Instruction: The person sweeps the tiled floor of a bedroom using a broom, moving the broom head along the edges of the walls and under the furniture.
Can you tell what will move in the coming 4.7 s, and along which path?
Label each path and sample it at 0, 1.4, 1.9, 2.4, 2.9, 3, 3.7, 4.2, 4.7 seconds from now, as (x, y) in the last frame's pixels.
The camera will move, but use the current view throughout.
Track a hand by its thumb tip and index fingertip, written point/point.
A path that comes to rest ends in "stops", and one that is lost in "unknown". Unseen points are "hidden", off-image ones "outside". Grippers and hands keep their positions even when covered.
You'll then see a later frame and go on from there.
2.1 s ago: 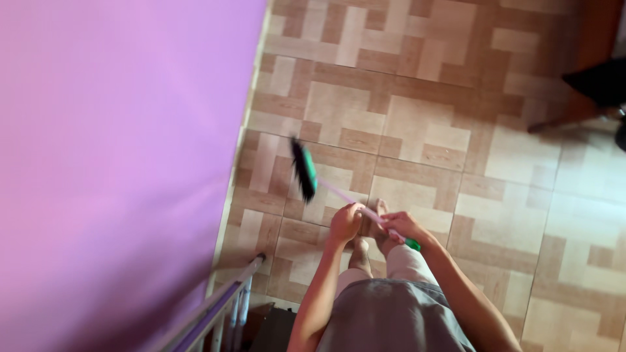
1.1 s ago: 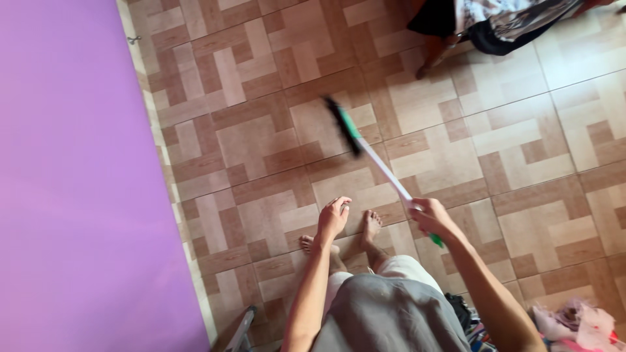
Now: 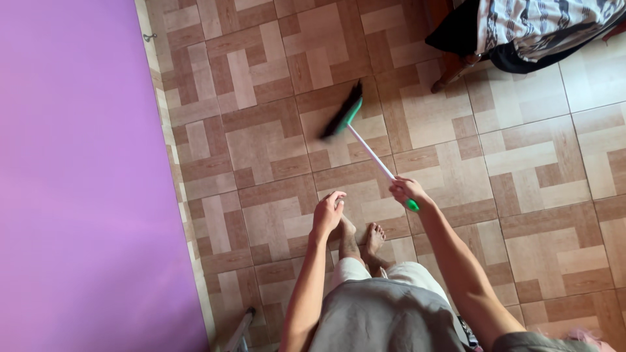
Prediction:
green broom with black bristles and pale handle: (368, 149) (281, 188) (275, 178) (283, 116) (262, 234) (264, 234) (301, 137) (340, 258) (364, 170)
left hand: (342, 202)/(344, 194) (290, 200)/(291, 192) (275, 193)/(272, 186) (269, 173)/(266, 168) (258, 195)/(258, 191) (257, 203)/(258, 200) (309, 222)/(306, 218) (337, 222)/(333, 218) (360, 183)/(356, 180)
right hand: (393, 180)/(391, 182) (323, 207)/(316, 201) (309, 176)/(312, 177) (312, 133)/(312, 131) (289, 211)/(291, 212) (288, 212)/(290, 213) (332, 143)/(330, 140) (362, 227)/(361, 228) (395, 144)/(388, 146)

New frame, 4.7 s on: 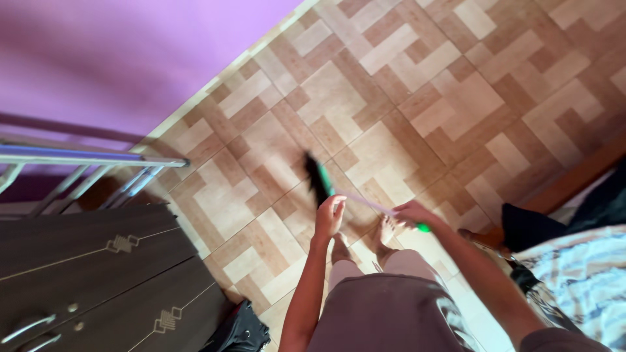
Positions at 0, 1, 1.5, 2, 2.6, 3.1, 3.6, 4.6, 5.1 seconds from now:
green broom with black bristles and pale handle: (357, 199) (423, 206) (473, 140) (361, 118) (477, 96) (377, 94) (493, 83) (360, 38) (436, 26)
left hand: (343, 202)/(344, 197) (425, 192)/(425, 186) (422, 168)/(423, 163) (404, 124)/(406, 118) (401, 108)/(402, 103) (427, 87)/(429, 82) (454, 62)/(455, 58) (376, 9)/(378, 10) outside
right hand: (393, 217)/(389, 211) (451, 233)/(447, 225) (463, 181)/(462, 177) (387, 143)/(383, 146) (470, 128)/(469, 128) (403, 119)/(399, 120) (491, 119)/(489, 120) (381, 57)/(379, 61) (423, 54)/(422, 62)

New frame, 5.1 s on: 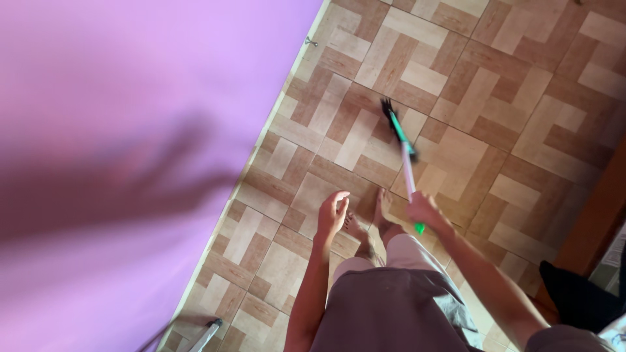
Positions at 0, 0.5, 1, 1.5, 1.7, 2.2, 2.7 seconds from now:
green broom with black bristles and pale handle: (408, 168) (310, 159) (428, 128) (368, 102) (339, 97) (431, 91) (342, 59)
left hand: (347, 198)/(347, 192) (342, 175)/(340, 168) (376, 128)/(376, 122) (388, 111)/(388, 106) (375, 94)/(379, 96) (362, 67)/(365, 67) (342, 56)/(346, 54)
right hand: (409, 204)/(410, 206) (342, 176)/(339, 176) (445, 153)/(442, 154) (393, 136)/(389, 137) (367, 121)/(362, 124) (429, 122)/(427, 123) (361, 84)/(359, 84)

